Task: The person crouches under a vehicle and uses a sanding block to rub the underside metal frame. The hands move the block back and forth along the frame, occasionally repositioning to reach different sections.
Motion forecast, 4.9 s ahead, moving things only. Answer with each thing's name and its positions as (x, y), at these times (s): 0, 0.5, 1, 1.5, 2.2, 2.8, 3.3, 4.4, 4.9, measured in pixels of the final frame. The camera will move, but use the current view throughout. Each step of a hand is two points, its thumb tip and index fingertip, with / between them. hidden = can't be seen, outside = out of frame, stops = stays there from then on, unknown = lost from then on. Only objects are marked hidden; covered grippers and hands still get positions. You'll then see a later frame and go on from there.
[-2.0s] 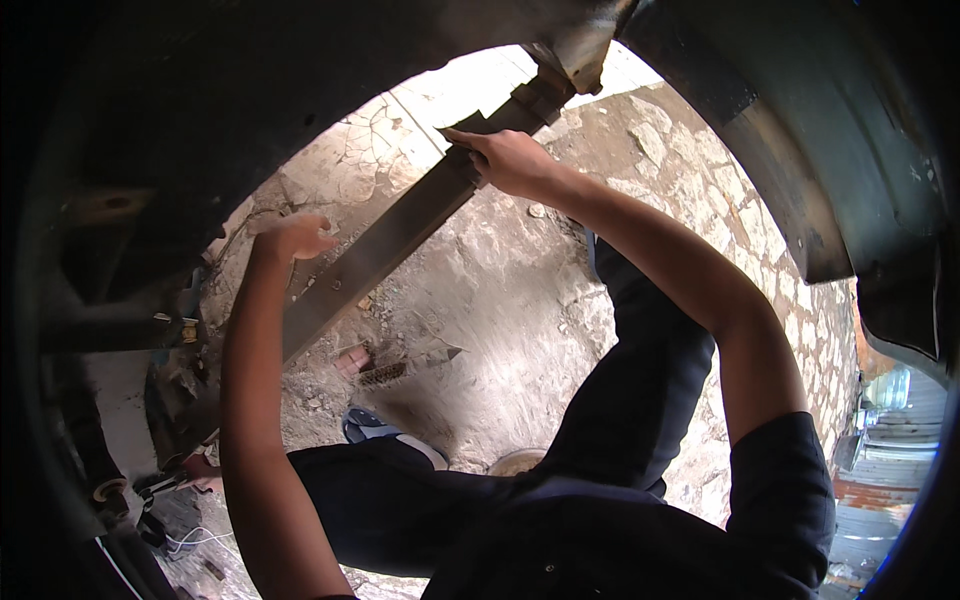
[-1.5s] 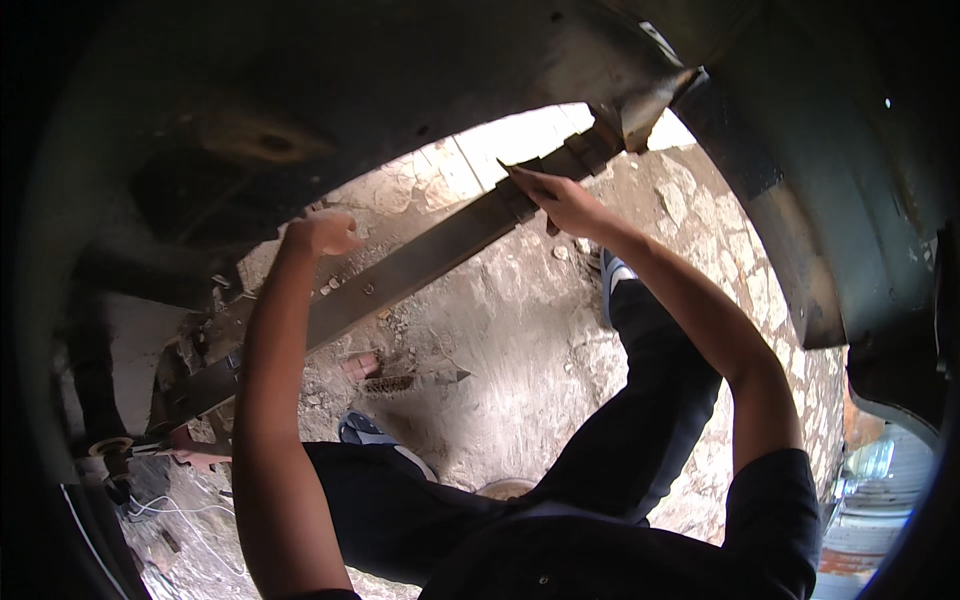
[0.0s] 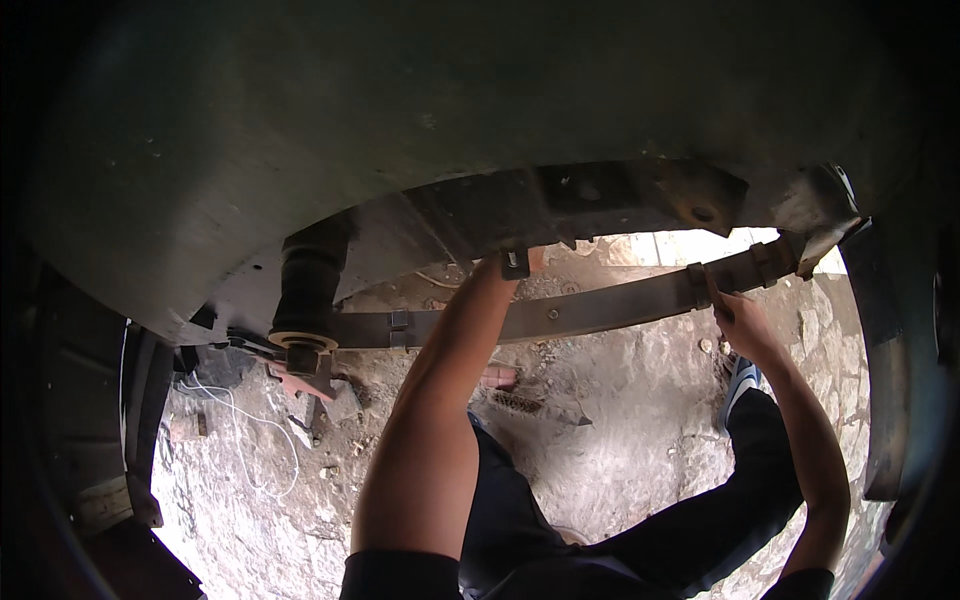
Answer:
dark folded piece of sandpaper: (714, 291) (713, 280) (715, 279) (714, 270) (714, 271) (717, 275) (714, 274) (700, 276) (707, 271)
right hand: (716, 310)/(712, 298) (712, 295)/(709, 292) (708, 294)/(708, 281) (716, 285)/(708, 272) (716, 286)/(709, 270) (722, 291)/(710, 260) (718, 290)/(706, 262) (696, 302)/(701, 264) (708, 291)/(706, 259)

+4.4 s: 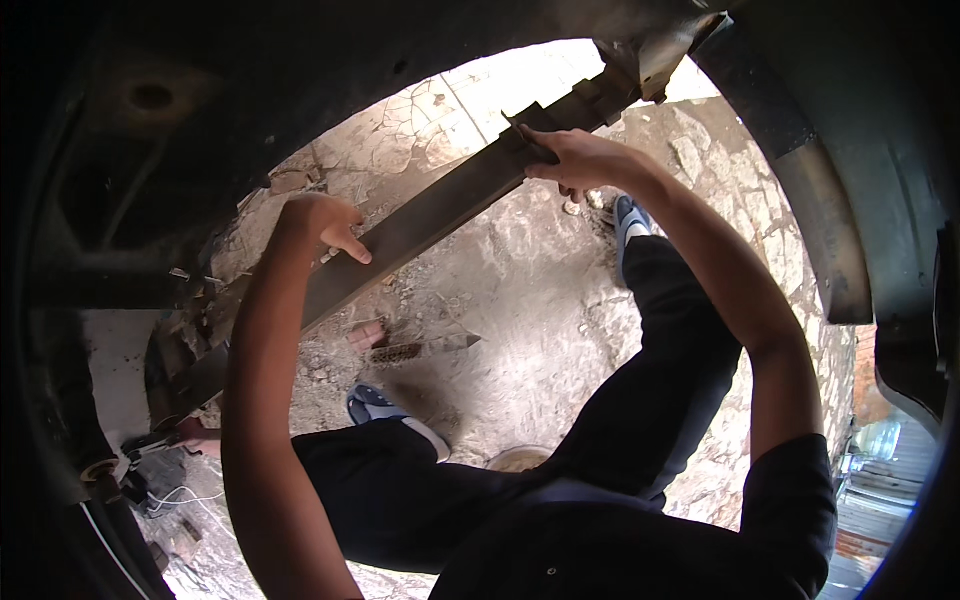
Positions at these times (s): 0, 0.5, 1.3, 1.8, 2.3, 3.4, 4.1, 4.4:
dark folded piece of sandpaper: (528, 138) (532, 130) (533, 128) (531, 126) (535, 127) (529, 120) (540, 114) (521, 120)
right hand: (532, 168)/(525, 124) (541, 151)/(528, 117) (529, 155)/(526, 116) (527, 148)/(524, 128) (538, 135)/(535, 122) (525, 174)/(517, 99) (538, 145)/(528, 108) (527, 137)/(520, 112)

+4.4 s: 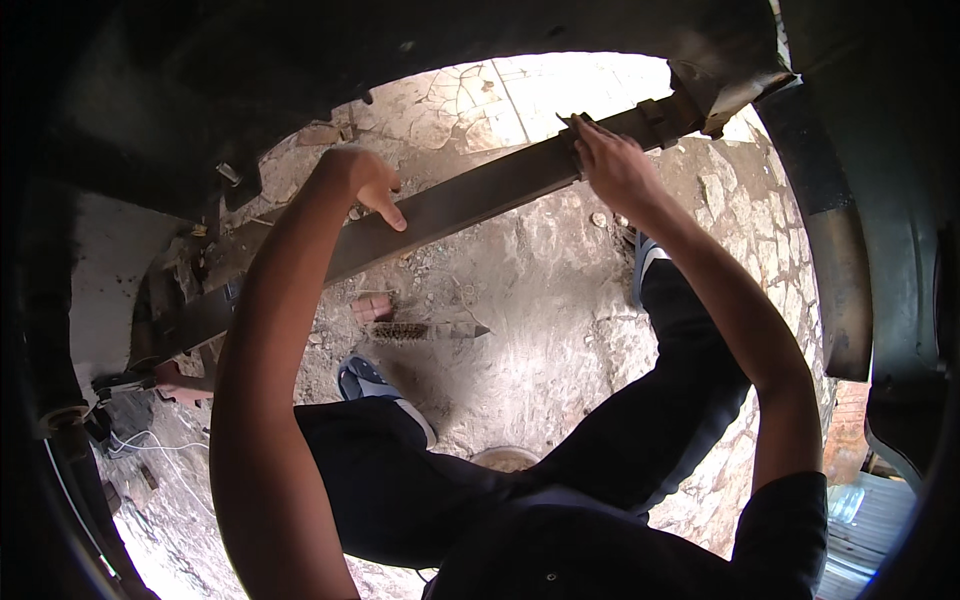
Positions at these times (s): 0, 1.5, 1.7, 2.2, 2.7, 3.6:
left hand: (398, 233)/(388, 188) (395, 231)/(385, 189) (393, 231)/(376, 194) (388, 231)/(374, 193) (392, 225)/(383, 187) (438, 182)/(419, 166)
right hand: (579, 145)/(576, 120) (577, 160)/(568, 128) (575, 160)/(566, 117) (601, 169)/(579, 133) (591, 168)/(577, 136) (571, 174)/(566, 155)

